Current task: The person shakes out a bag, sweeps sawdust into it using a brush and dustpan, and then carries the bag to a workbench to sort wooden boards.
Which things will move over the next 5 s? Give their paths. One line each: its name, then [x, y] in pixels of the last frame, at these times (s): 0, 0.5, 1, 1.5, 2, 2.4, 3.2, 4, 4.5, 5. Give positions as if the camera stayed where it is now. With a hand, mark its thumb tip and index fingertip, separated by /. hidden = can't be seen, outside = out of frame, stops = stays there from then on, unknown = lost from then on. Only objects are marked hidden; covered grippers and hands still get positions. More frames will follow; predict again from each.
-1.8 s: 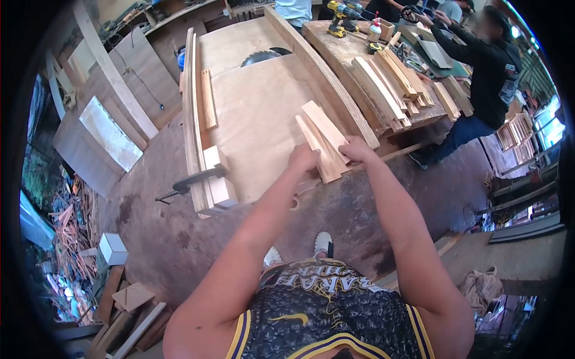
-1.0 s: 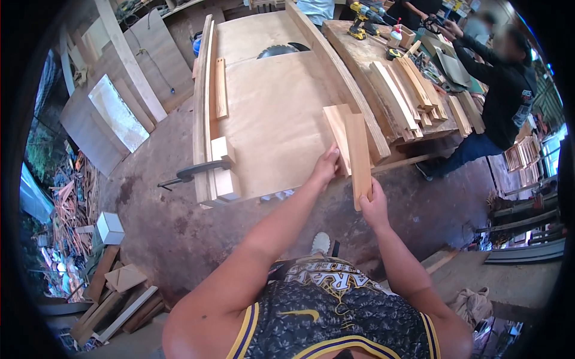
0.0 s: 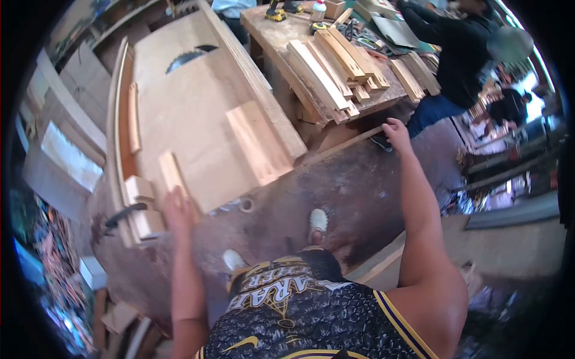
pine board with pocket holes: [175, 180] [180, 179] [180, 177] [172, 185] [160, 198] [169, 186] [163, 207] stops
pair of pine boards: [406, 79] [403, 76] [401, 77] [380, 101] [188, 190] [194, 189] [200, 184] [219, 166] [226, 158] [225, 158]
left hand: [186, 199]/[177, 188] [197, 199]/[182, 191] [198, 199]/[182, 189] [191, 197]/[177, 189] [180, 205]/[170, 196] [192, 197]/[181, 184] [198, 212]/[189, 196] [220, 198]/[213, 182] [223, 195]/[219, 178] [219, 189]/[220, 176]
right hand: [383, 125]/[387, 120] [411, 91]/[419, 82] [405, 94]/[407, 93] [382, 132]/[383, 114] [200, 215]/[219, 178] [197, 215]/[218, 183] [219, 203]/[221, 201] [247, 192]/[247, 184] [245, 203]/[246, 189] [224, 218]/[225, 209]

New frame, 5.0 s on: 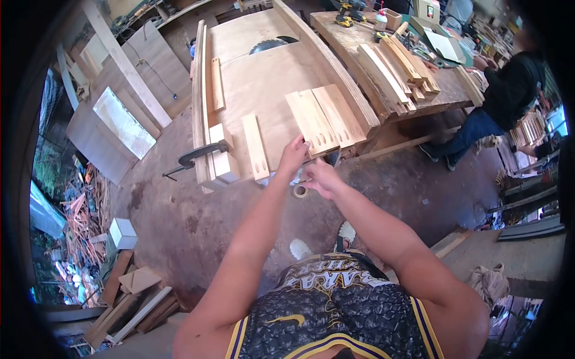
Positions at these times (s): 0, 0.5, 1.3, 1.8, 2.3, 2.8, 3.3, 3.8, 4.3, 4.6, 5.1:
pine board with pocket holes: [255, 145] [255, 145] [252, 138] [260, 131] [261, 123] [264, 123] [263, 125] [271, 121] [302, 99] [331, 91] [339, 95]
pair of pine boards: hidden hidden [406, 58] [406, 58] [406, 46] [445, 81] [438, 80] [438, 80] [438, 80] [438, 80] [442, 85]
left hand: [306, 141]/[306, 134] [310, 142]/[311, 136] [266, 160]/[257, 146] [266, 159]/[258, 144] [268, 155]/[259, 142] [268, 155]/[260, 141] [269, 155]/[258, 142] [277, 150]/[266, 137] [308, 134]/[297, 120] [337, 124]/[328, 109] [340, 130]/[331, 115]
right hand: [307, 166]/[308, 160] [315, 157]/[316, 150] [346, 194]/[345, 189] [394, 105]/[395, 102] [410, 70]/[419, 61] [444, 100]/[455, 94] [425, 73]/[424, 60] [420, 69]/[416, 63] [425, 90]/[425, 81] [414, 133]/[416, 121] [439, 104]/[449, 101]

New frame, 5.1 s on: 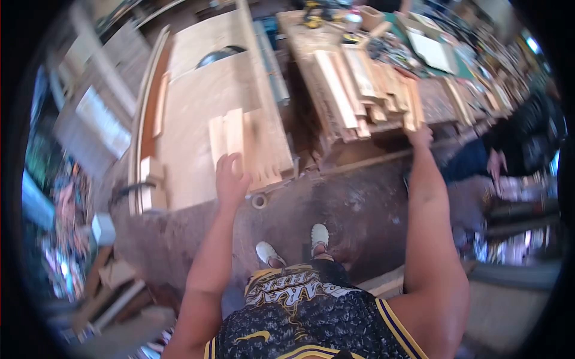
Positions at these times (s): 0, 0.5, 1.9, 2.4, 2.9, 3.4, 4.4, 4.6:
pine board with pocket holes: [234, 139] [228, 144] hidden [221, 152] [243, 141] [243, 140] [240, 153] [242, 154]
pair of pine boards: [413, 103] [418, 99] [255, 151] [253, 154] [257, 137] stops
pine board with pocket holes: hidden hidden hidden hidden [395, 90] [395, 90] [394, 67] [284, 135]
right hand: [405, 129]/[421, 124] [417, 119]/[418, 117] [247, 198]/[260, 178] [240, 201]/[253, 184] [303, 215]/[321, 202] [392, 126]/[402, 118] [392, 80]/[389, 73] [302, 144]/[297, 129]

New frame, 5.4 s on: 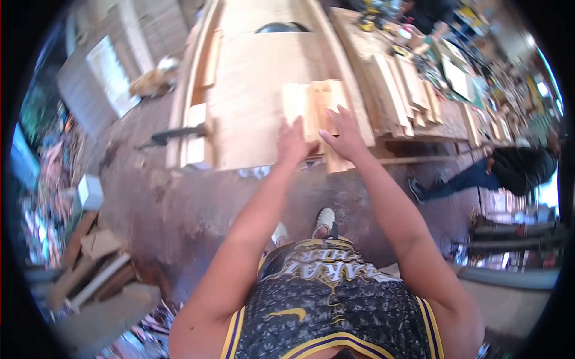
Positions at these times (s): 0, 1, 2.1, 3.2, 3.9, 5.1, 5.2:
bunch of pine boards: [429, 101] [435, 102] [446, 116] [295, 117] [300, 112] [306, 120] [307, 119]
pine board with pocket holes: hidden hidden hidden [306, 114] [311, 109] [375, 186] [381, 199]
left hand: [316, 144]/[298, 118] [408, 119]/[406, 98] [455, 130]/[442, 118] [286, 120]/[285, 119] [290, 114]/[288, 113] [304, 160]/[286, 129] [303, 161]/[286, 130]
right hand: [327, 132]/[332, 115] [428, 121]/[443, 115] [448, 155]/[458, 140] [316, 128]/[315, 125] [319, 122]/[324, 130] [386, 209]/[385, 191] [392, 223]/[391, 205]

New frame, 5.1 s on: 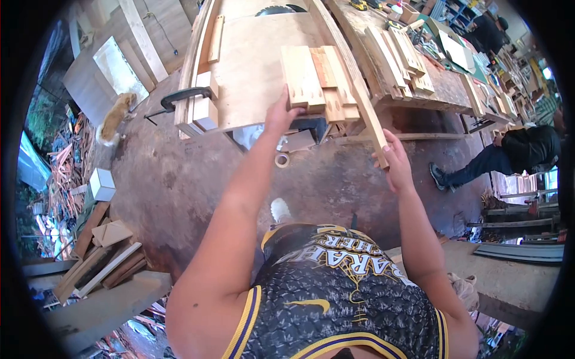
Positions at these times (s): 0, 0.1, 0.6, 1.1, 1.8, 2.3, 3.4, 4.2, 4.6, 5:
pine board with pocket holes: [371, 126] [379, 141] [383, 175] [353, 167] [354, 167] [384, 198] [286, 187] [248, 189] [237, 201] [255, 202]
left hand: [302, 112]/[284, 85] [302, 114]/[284, 86] [312, 113]/[284, 90] [314, 110]/[285, 89] [334, 125]/[328, 118] [339, 116]/[340, 87] [285, 173]/[285, 167] [250, 181]/[254, 178] [239, 194]/[244, 189] [253, 190]/[260, 188]
right hand: [384, 147]/[383, 132] [393, 164]/[391, 148] [396, 199]/[391, 184] [363, 195]/[362, 179] [359, 198]/[360, 183] [380, 223]/[380, 209] [348, 131]/[352, 101] [332, 80]/[327, 65] [326, 83]/[327, 80] [341, 96]/[336, 80]

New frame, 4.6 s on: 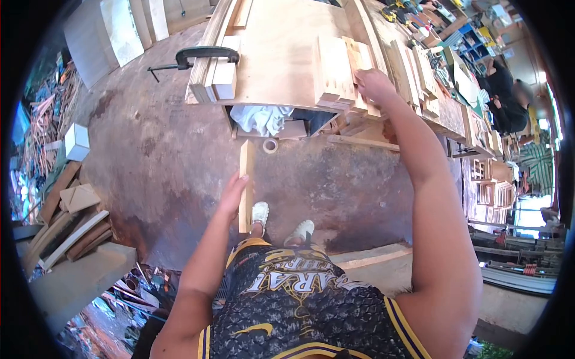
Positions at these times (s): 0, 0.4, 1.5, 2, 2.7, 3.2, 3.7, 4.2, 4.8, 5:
pine board with pocket holes: [246, 186] [272, 191] [302, 66] [322, 61] stops
pale pine board: hidden hidden [433, 100] [433, 100] [436, 93] [453, 105] [322, 48] [304, 54] [309, 56] [302, 58]
pale pine board: hidden hidden hidden [436, 97] [436, 97] [436, 97] [436, 97] [436, 97] [436, 101] [453, 99]
left hand: [246, 177]/[250, 173] [268, 176]/[273, 175] [297, 56]/[295, 55] [299, 63]/[294, 61] [301, 75]/[293, 71] [306, 71]/[295, 64] [334, 53]/[324, 50] [310, 60]/[309, 59] [313, 64]/[310, 57] [305, 64]/[305, 61]
right hand: [361, 85]/[362, 82] [374, 102]/[373, 85] [362, 175]/[362, 167] [429, 124]/[428, 123] [432, 104]/[432, 108] [446, 111]/[442, 112] [351, 82]/[351, 67] [425, 105]/[429, 105] [432, 112]/[434, 116] [444, 109]/[441, 110]

